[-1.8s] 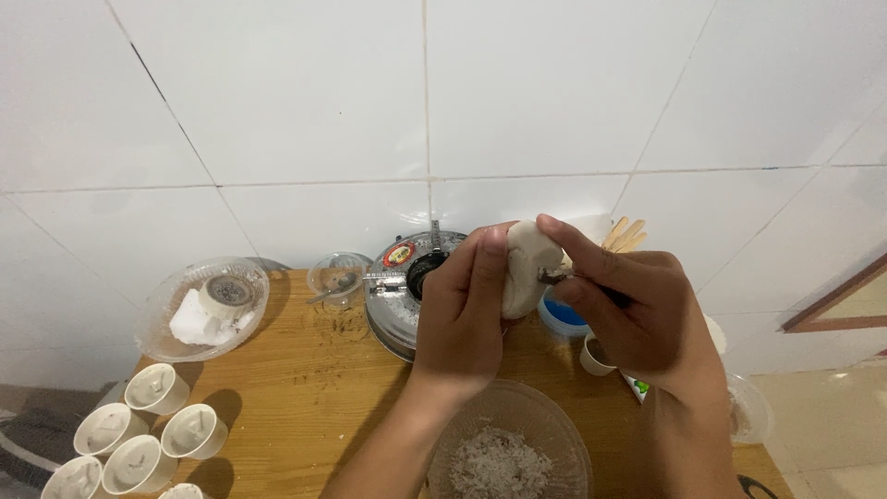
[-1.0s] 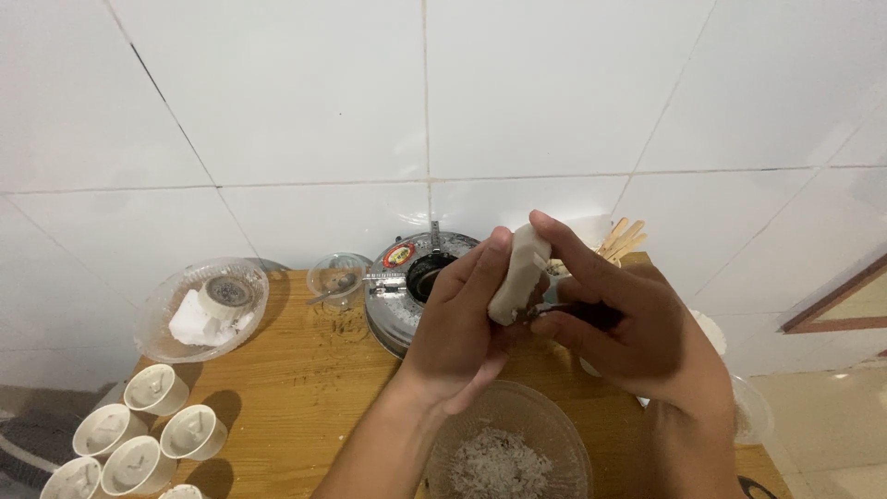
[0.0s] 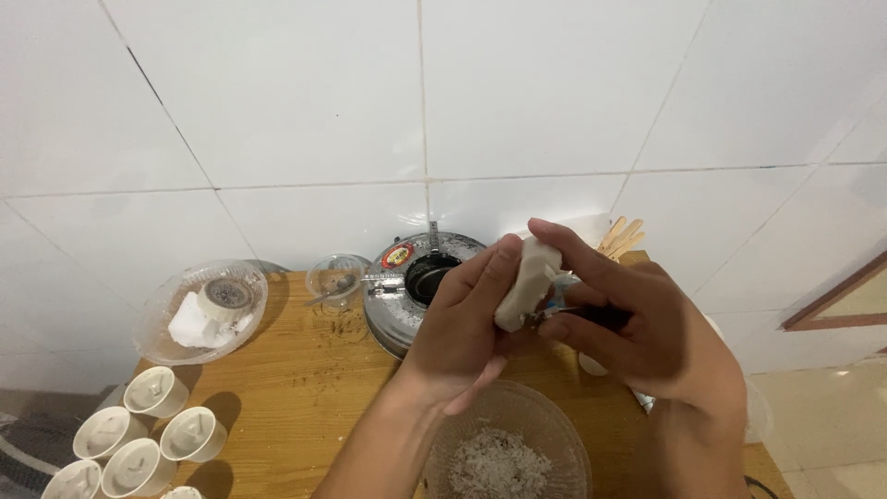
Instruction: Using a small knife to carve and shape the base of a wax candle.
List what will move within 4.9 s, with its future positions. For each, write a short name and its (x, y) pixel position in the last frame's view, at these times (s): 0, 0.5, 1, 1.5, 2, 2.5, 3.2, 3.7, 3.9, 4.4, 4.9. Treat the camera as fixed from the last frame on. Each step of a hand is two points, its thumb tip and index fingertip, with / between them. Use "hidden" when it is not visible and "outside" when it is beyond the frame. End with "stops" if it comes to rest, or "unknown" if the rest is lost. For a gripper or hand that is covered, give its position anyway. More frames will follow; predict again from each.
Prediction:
small black-handled knife: (579, 313) (589, 299) (592, 291) (592, 287) (595, 286) (592, 286) (586, 291) (563, 314) (568, 317) (578, 318) (587, 311)
left hand: (511, 242)/(536, 274) (516, 243)/(535, 280) (515, 242)/(540, 270) (516, 241)/(535, 277) (517, 244)/(532, 280) (513, 238)/(530, 284) (500, 239)/(520, 275) (472, 238)/(502, 266) (473, 241)/(506, 266) (494, 249)/(519, 282) (506, 260)/(521, 290)
right hand: (548, 321)/(535, 226) (561, 307)/(543, 233) (564, 291)/(543, 233) (567, 285)/(549, 235) (569, 281)/(553, 235) (566, 280)/(550, 234) (560, 291)/(546, 230) (538, 323)/(532, 228) (545, 325)/(532, 229) (551, 327)/(533, 236) (564, 315)/(540, 240)

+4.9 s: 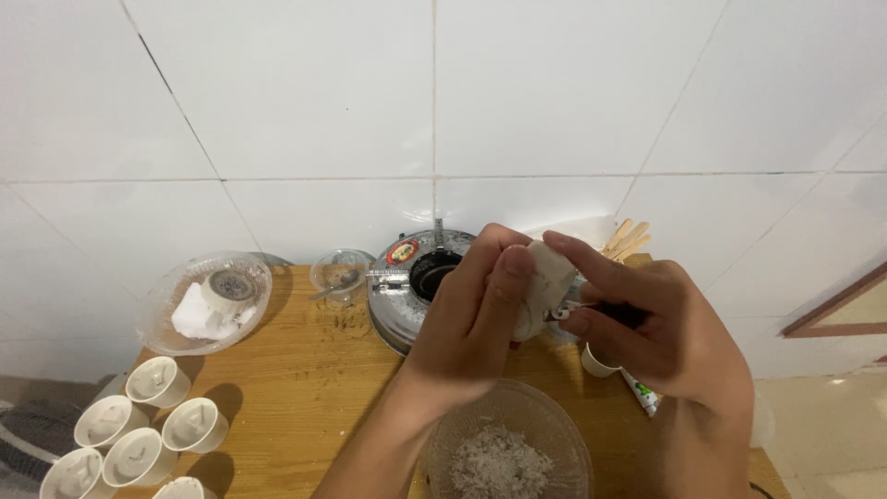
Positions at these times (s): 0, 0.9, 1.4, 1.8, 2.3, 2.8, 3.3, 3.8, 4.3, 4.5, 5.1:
white wax candle: (545, 286) (537, 283) (525, 274) (530, 278) (533, 278) (539, 283) (538, 288) (533, 276) (542, 285) stops
small black-handled knife: (596, 309) (597, 295) (572, 318) (575, 318) (579, 315) (590, 308) (594, 300) (577, 315) (590, 310) (594, 309) (598, 298)
left hand: (519, 256)/(532, 286) (511, 247)/(529, 277) (490, 232)/(514, 278) (500, 238)/(519, 280) (503, 238)/(522, 283) (508, 243)/(523, 286) (515, 252)/(529, 285) (496, 247)/(523, 274) (509, 256)/(533, 274) (516, 262)/(532, 276) (509, 257)/(535, 270)
right hand: (572, 313)/(551, 237) (571, 297)/(549, 238) (546, 325)/(539, 220) (550, 323)/(543, 229) (552, 318)/(543, 229) (561, 315)/(550, 236) (575, 302)/(550, 243) (552, 323)/(537, 231) (568, 313)/(547, 239) (568, 312)/(546, 241) (575, 304)/(553, 237)

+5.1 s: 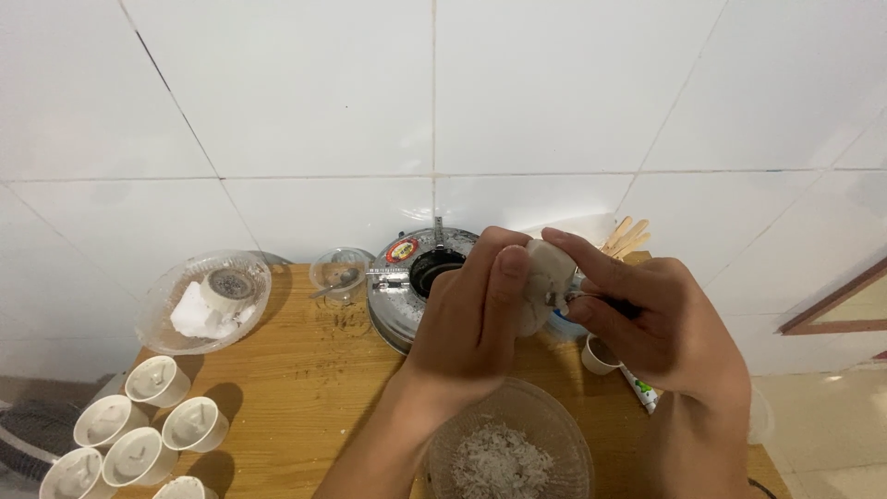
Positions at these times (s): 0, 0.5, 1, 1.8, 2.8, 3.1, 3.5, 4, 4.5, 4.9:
white wax candle: (546, 283) (543, 280) (542, 280) (525, 284) (523, 286) (521, 287) (520, 288) (516, 290) stops
small black-handled knife: (600, 297) (598, 292) (597, 290) (583, 307) (586, 297) (586, 297) (586, 297) (585, 296) (576, 318) (587, 317)
left hand: (512, 255)/(537, 268) (510, 254)/(532, 269) (510, 254)/(531, 266) (502, 234)/(529, 273) (502, 238)/(517, 287) (503, 238)/(521, 285) (502, 239)/(515, 285) (499, 241)/(520, 282) (505, 256)/(538, 266) (522, 269)/(514, 275)
right hand: (576, 302)/(555, 235) (578, 295)/(556, 233) (578, 289)/(554, 235) (558, 308)/(535, 235) (563, 296)/(541, 243) (562, 297)/(540, 248) (565, 296)/(541, 250) (564, 299)/(540, 253) (552, 323)/(523, 249) (564, 326)/(532, 263)

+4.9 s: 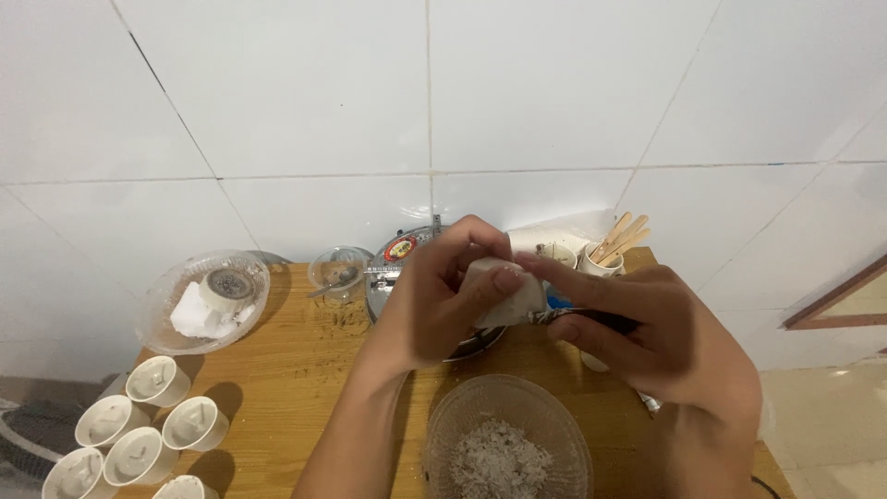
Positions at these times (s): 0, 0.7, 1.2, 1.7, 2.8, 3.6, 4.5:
white wax candle: (510, 295) (517, 290) (513, 286) (512, 286) (510, 280) (512, 276) (501, 278)
small black-handled knife: (582, 315) (572, 309) (569, 304) (572, 299) (569, 297) (569, 289) (566, 303)
left hand: (516, 267)/(509, 274) (505, 241)/(531, 277) (504, 235)/(521, 274) (503, 237)/(526, 268) (498, 229)/(518, 271) (489, 222)/(512, 270) (496, 237)/(512, 263)
right hand: (560, 325)/(527, 261) (551, 317)/(526, 241) (547, 305)/(525, 238) (553, 299)/(525, 242) (550, 294)/(524, 236) (555, 282)/(527, 231) (544, 310)/(524, 238)

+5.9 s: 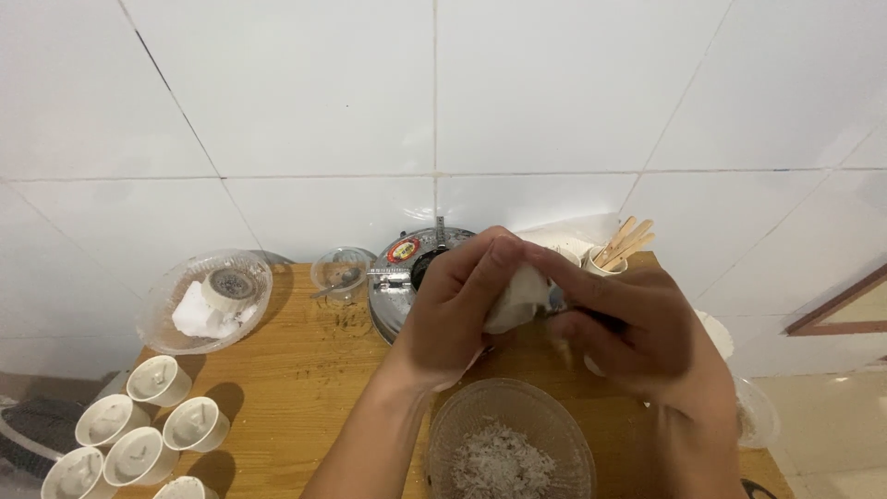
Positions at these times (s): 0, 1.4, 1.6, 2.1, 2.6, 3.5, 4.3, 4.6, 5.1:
white wax candle: (517, 297) (502, 281) (504, 281) (511, 280) (509, 282) (514, 276) (519, 274) (507, 290) (503, 297)
small black-handled knife: (578, 312) (563, 296) (566, 294) (569, 297) (569, 295) (566, 296) (573, 290) (563, 306) (562, 316)
left hand: (507, 243)/(530, 280) (496, 231)/(510, 274) (497, 229)/(523, 268) (495, 234)/(510, 270) (496, 238)/(520, 259) (494, 239)/(520, 253) (492, 238)/(523, 252) (501, 239)/(533, 270) (498, 241)/(517, 282)
right hand: (555, 313)/(534, 251) (547, 292)/(519, 239) (551, 289)/(521, 240) (550, 294)/(523, 237) (551, 291)/(518, 240) (551, 295)/(524, 237) (559, 287)/(529, 236) (547, 310)/(520, 240) (546, 319)/(510, 245)

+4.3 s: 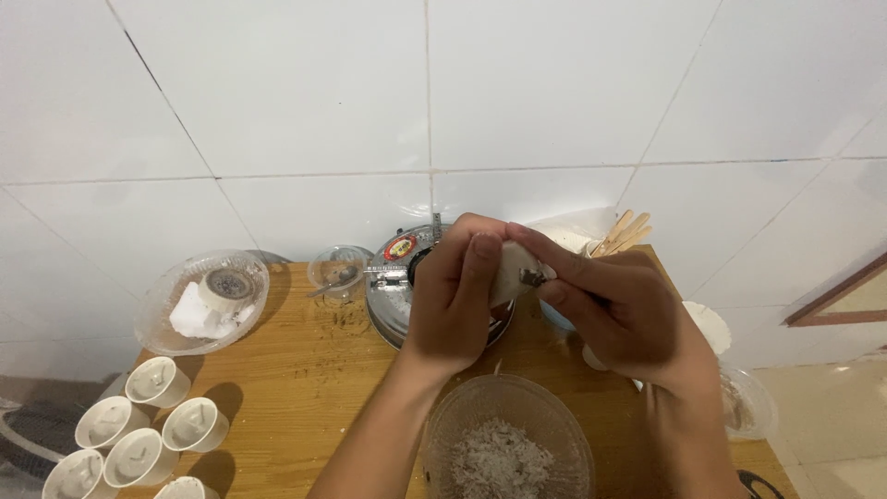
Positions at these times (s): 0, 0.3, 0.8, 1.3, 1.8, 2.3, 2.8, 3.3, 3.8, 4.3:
white wax candle: (513, 270) (502, 286) (497, 293) (499, 299) (496, 308) (499, 308) (500, 309) (502, 311) (506, 312) (509, 312)
small black-handled knife: (568, 286) (558, 301) (557, 311) (565, 310) (563, 316) stops
left hand: (485, 234)/(517, 248) (494, 235)/(527, 266) (491, 238)/(511, 278) (498, 243)/(512, 288) (500, 253)/(512, 296) (501, 257)/(516, 291) (506, 267)/(525, 293) (510, 271)/(522, 299) stops
right hand: (554, 283)/(523, 232) (542, 306)/(514, 236) (541, 314)/(503, 241) (546, 315)/(514, 250) (544, 323)/(508, 263) (546, 323)/(503, 261) (549, 328)/(506, 268) (547, 331)/(503, 269) (550, 328)/(511, 278) (548, 325)/(512, 276)

